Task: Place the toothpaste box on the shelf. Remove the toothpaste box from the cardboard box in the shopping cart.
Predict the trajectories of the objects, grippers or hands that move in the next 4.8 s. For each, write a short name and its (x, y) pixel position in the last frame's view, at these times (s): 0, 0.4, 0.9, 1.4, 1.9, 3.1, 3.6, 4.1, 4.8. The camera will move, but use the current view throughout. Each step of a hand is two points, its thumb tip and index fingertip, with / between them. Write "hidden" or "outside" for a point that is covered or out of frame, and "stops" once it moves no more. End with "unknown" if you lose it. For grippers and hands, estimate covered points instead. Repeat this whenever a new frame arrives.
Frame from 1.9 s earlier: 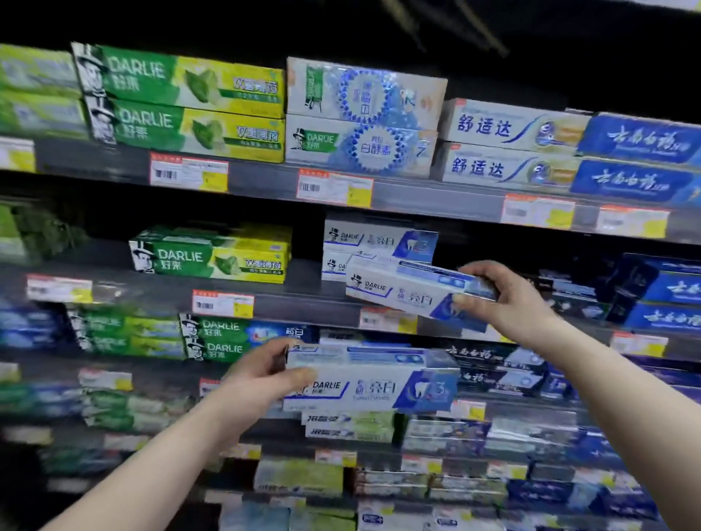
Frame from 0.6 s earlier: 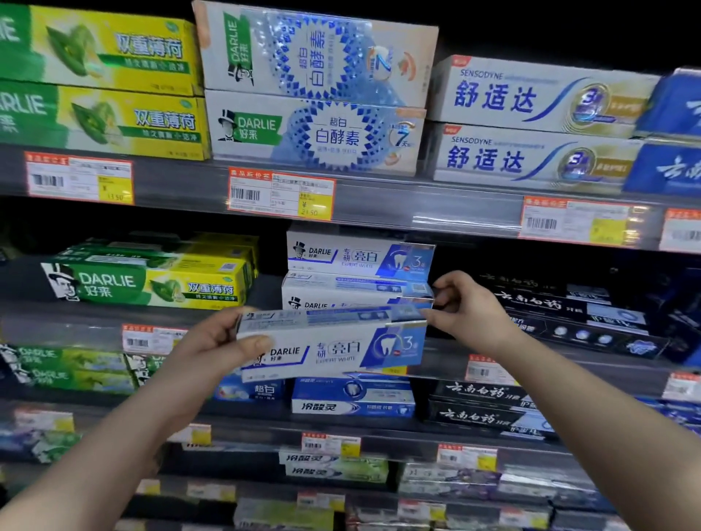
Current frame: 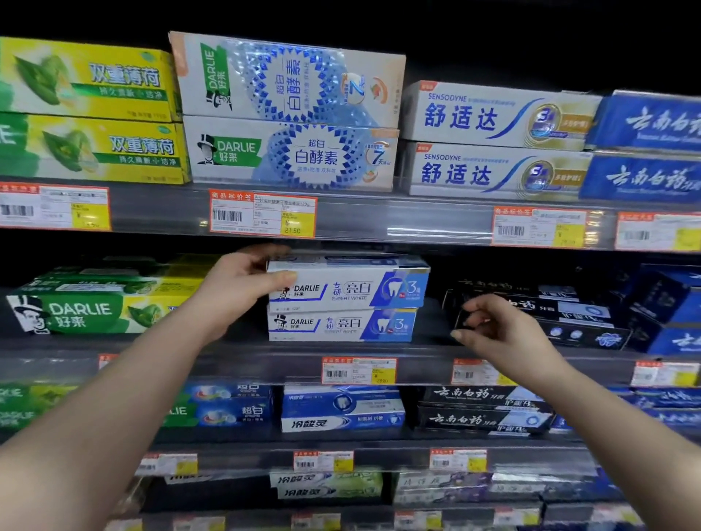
white and blue Darlie toothpaste box: (342, 325) (341, 324) (341, 324) (342, 323) (342, 310) (335, 297) (335, 297) hidden hidden
white and blue Darlie toothpaste box: (347, 284) (348, 281) (346, 280) (345, 280) (345, 269) (329, 254) (329, 254) hidden hidden
left hand: (295, 276)/(294, 252) (292, 276)/(273, 267) (291, 298)/(285, 290) (291, 307)/(286, 293) (296, 294)/(284, 291) (247, 363)/(218, 341) outside unknown
right hand: (452, 333)/(459, 310) (410, 314)/(406, 293) (403, 305)/(398, 301) (387, 325)/(397, 287) (386, 308)/(394, 281) (374, 330)/(380, 271) (128, 511)/(125, 423) outside unknown

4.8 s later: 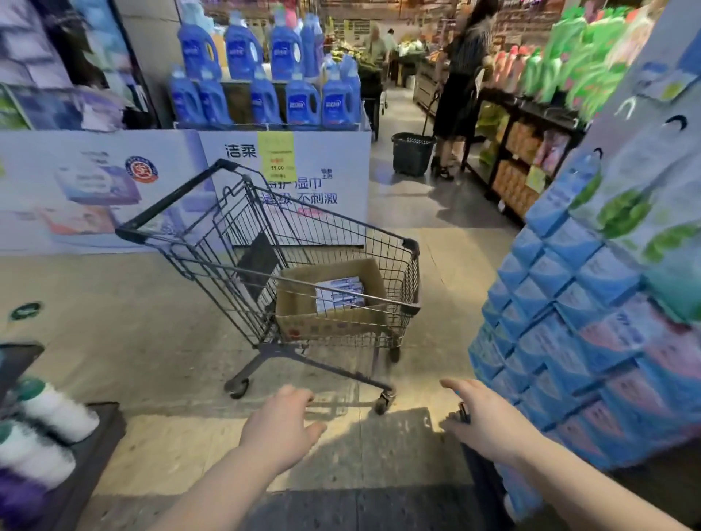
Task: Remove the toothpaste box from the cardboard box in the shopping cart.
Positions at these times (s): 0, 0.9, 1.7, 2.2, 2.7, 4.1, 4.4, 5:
white and blue Darlie toothpaste box: (341, 303) (341, 303) (341, 303) (339, 304) (340, 303) (352, 245) (365, 230) (447, 259)
white and blue Darlie toothpaste box: (340, 296) (340, 296) (340, 296) (340, 296) (340, 296) (341, 266) (338, 250) (388, 280)
left hand: (329, 416)/(316, 392) (298, 262)/(297, 255) (324, 272)/(320, 264) (328, 292)/(323, 285) (315, 291)/(314, 287) (327, 274)/(328, 262) (322, 252)/(327, 243) (360, 261)/(386, 257)
right hand: (443, 417)/(436, 373) (343, 264)/(352, 252) (353, 284)/(352, 280) (355, 303)/(354, 294) (355, 301)/(353, 294) (362, 255)/(363, 241) (372, 241)/(380, 231) (448, 287)/(468, 273)

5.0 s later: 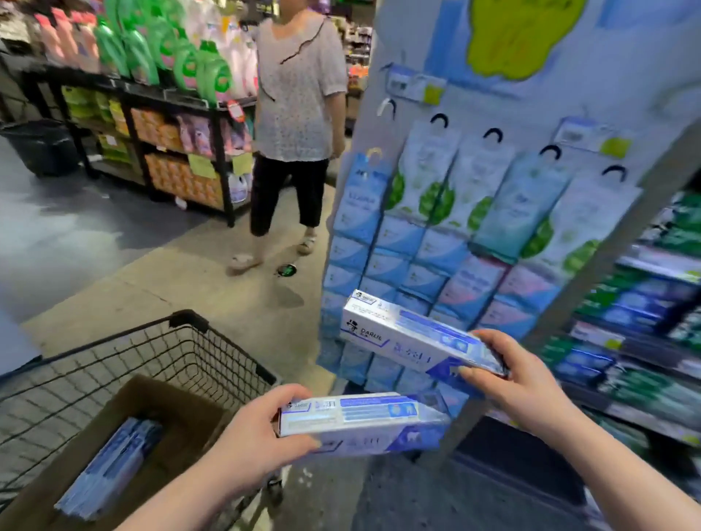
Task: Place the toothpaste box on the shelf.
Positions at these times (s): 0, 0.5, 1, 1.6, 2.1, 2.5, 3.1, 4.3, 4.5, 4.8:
white and blue Darlie toothpaste box: (422, 344) outside hidden outside outside outside outside outside outside outside
white and blue Darlie toothpaste box: (364, 426) outside outside outside outside outside outside outside outside outside
left hand: (315, 449)/(321, 399) outside outside outside outside outside outside outside outside outside
right hand: (452, 372)/(461, 343) outside unknown

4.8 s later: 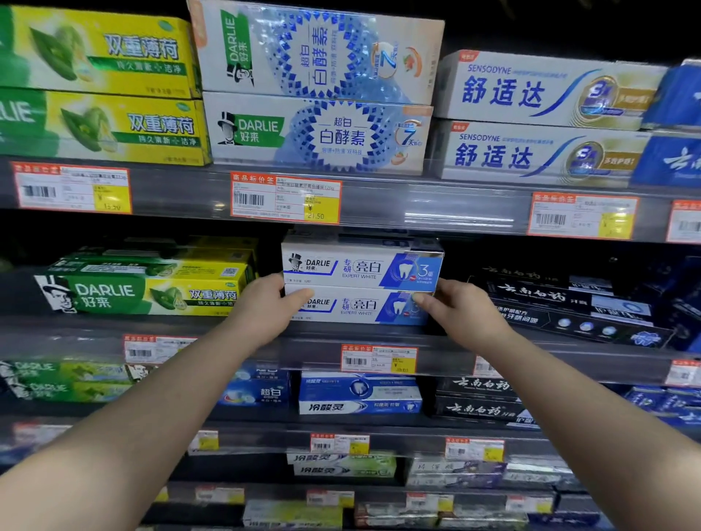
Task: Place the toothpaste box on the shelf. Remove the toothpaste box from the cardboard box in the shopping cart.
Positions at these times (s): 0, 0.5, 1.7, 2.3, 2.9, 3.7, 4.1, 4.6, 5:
left hand: (311, 286)/(302, 288) (316, 315)/(315, 286) (308, 312)/(273, 262) (172, 484)/(145, 441) unknown
right hand: (414, 292)/(416, 284) (411, 302)/(405, 280) (433, 314)/(456, 262) (292, 426)/(293, 359) unknown

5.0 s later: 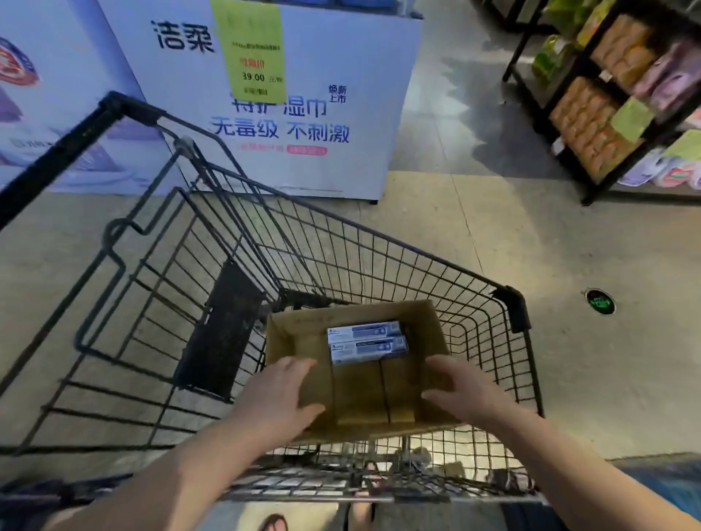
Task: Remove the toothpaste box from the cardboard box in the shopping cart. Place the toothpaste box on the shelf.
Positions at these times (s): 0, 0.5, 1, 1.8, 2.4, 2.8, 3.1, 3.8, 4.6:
white and blue Darlie toothpaste box: (368, 349) (368, 349) (366, 355) (391, 332) (403, 326) (462, 364) outside hidden hidden
white and blue Darlie toothpaste box: (364, 332) (364, 332) (364, 332) (365, 333) (366, 352) (404, 394) outside hidden hidden
left hand: (332, 400)/(322, 349) (345, 356)/(336, 323) (345, 360)/(335, 332) (338, 347)/(335, 326) (349, 362)/(350, 345) (368, 399)/(375, 371) outside unknown
right hand: (420, 392)/(417, 360) (397, 348)/(395, 325) (392, 363)/(391, 336) (412, 349)/(412, 325) (424, 345)/(427, 323) (486, 412)/(508, 388) outside unknown

